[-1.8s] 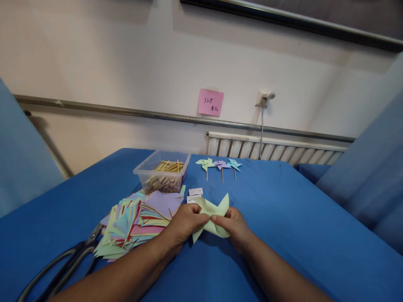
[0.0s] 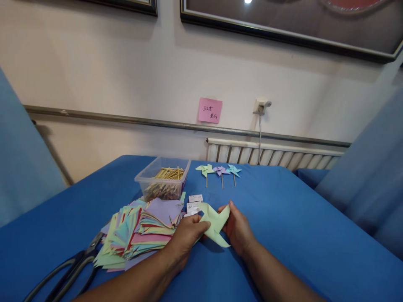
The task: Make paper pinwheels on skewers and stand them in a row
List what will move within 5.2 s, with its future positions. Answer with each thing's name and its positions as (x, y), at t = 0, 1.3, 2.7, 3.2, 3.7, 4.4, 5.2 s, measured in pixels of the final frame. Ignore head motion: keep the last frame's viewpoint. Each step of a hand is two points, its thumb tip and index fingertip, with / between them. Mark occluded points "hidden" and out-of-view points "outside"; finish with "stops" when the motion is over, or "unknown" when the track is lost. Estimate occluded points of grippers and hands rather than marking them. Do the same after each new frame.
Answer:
light green paper pinwheel: (214, 224) (219, 233) (229, 256) (230, 253) (231, 256) (232, 258) (224, 239)
left hand: (211, 224)/(209, 229) (215, 234)/(211, 236) (222, 259)/(223, 254) (223, 257)/(222, 252) (224, 260)/(224, 254) (224, 259)/(219, 258) (220, 238)/(214, 243)
right hand: (231, 201)/(221, 210) (221, 205)/(220, 210) (193, 223)/(189, 225) (195, 224)/(191, 226) (193, 222)/(192, 226) (227, 211)/(225, 212) (225, 213)/(221, 214)

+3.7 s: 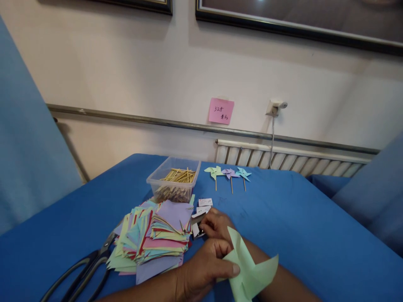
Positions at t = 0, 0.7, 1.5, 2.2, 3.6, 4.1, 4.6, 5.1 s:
light green paper pinwheel: (248, 272) (246, 270) (238, 249) (237, 246) (233, 237) (232, 236) (232, 236) (230, 233)
small metal thumbtack: hidden (233, 218) (235, 216) (237, 213) hidden hidden (240, 210) (239, 209)
left hand: (241, 276)/(240, 268) (238, 271)/(232, 269) (234, 248)/(227, 252) (232, 244)/(226, 249) (229, 235)/(224, 242) (230, 234)/(224, 242) (230, 234)/(224, 241) (228, 232)/(225, 238)
right hand: (204, 226)/(203, 230) (239, 217)/(236, 217) (236, 219)/(232, 219) (240, 213)/(237, 211) (234, 208)/(240, 211) (236, 207)/(242, 210) (238, 203)/(241, 207) (239, 204)/(241, 205)

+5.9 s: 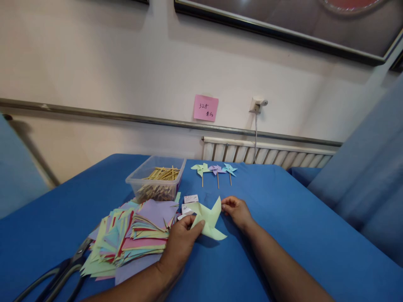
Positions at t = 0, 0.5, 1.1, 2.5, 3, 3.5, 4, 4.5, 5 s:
small metal thumbtack: (225, 212) (226, 218) (210, 229) (213, 227) hidden hidden hidden hidden hidden
left hand: (205, 220)/(204, 228) (203, 219)/(203, 226) (209, 225)/(210, 230) (209, 223)/(208, 230) (210, 225)/(210, 231) (212, 226)/(211, 232) (212, 227)/(213, 230) stops
right hand: (220, 206)/(222, 205) (224, 211)/(226, 212) (216, 233)/(211, 235) (219, 232)/(213, 230) (220, 231)/(214, 230) (220, 231)/(216, 231) stops

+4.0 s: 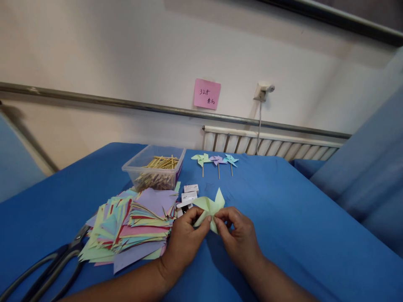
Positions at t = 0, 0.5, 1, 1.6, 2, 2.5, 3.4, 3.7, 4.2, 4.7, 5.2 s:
light green paper pinwheel: (211, 212) (212, 213) (211, 213) (210, 213) (210, 213) (210, 213) (211, 218) (212, 219) (215, 224) (214, 229) (214, 224)
left hand: (211, 217)/(211, 220) (210, 216)/(210, 220) (212, 219)/(210, 220) (211, 219)/(209, 220) (211, 220)/(208, 220) (211, 220)/(208, 221) (212, 227)/(216, 220) (212, 226)/(216, 221) (214, 230)/(216, 230) (208, 230)/(214, 228) (208, 228)/(213, 227)
right hand: (220, 221)/(215, 222) (219, 222)/(216, 225) (219, 221)/(216, 223) (220, 221)/(216, 223) (219, 221)/(216, 224) (220, 222)/(217, 225) (220, 225)/(217, 224) (219, 227)/(218, 206) (220, 232)/(216, 214) (221, 226)/(220, 227) (219, 224)/(219, 226)

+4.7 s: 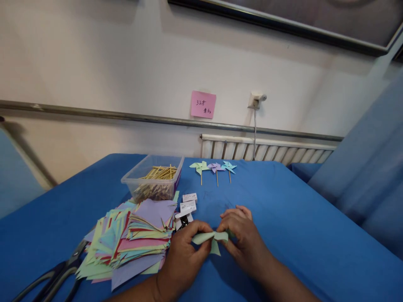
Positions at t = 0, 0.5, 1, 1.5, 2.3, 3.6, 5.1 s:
light green paper pinwheel: (213, 239) (213, 234) (214, 233) (214, 232) (223, 216) (198, 220) (207, 222)
left hand: (207, 241)/(213, 239) (208, 238)/(212, 237) (207, 239)/(212, 238) (208, 236)/(210, 234) (206, 240)/(205, 226) (205, 217)/(209, 217) (207, 220)/(209, 218)
right hand: (220, 236)/(219, 237) (219, 234)/(218, 236) (220, 233)/(222, 239) (221, 232)/(222, 238) (232, 219)/(229, 220) (205, 234)/(198, 224) (231, 169)/(233, 171)

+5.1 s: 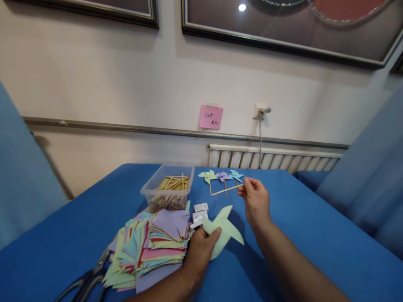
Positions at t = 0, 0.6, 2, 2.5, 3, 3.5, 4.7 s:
light green paper pinwheel: (222, 230) (221, 215) (216, 223) stops
wooden skewer: (228, 190) (235, 213) (231, 254) (231, 255) (230, 255) (229, 257) (228, 260)
left hand: (223, 228)/(224, 226) (224, 216)/(223, 215) (218, 224)/(217, 228) (219, 225)/(218, 230) (220, 225)/(218, 231) (220, 226)/(219, 232) (219, 227)/(219, 235)
right hand: (244, 179)/(244, 180) (239, 204)/(240, 208) (226, 235)/(223, 242) (226, 236)/(224, 244) (226, 236)/(224, 245) (225, 239)/(224, 247) (223, 243)/(224, 250)

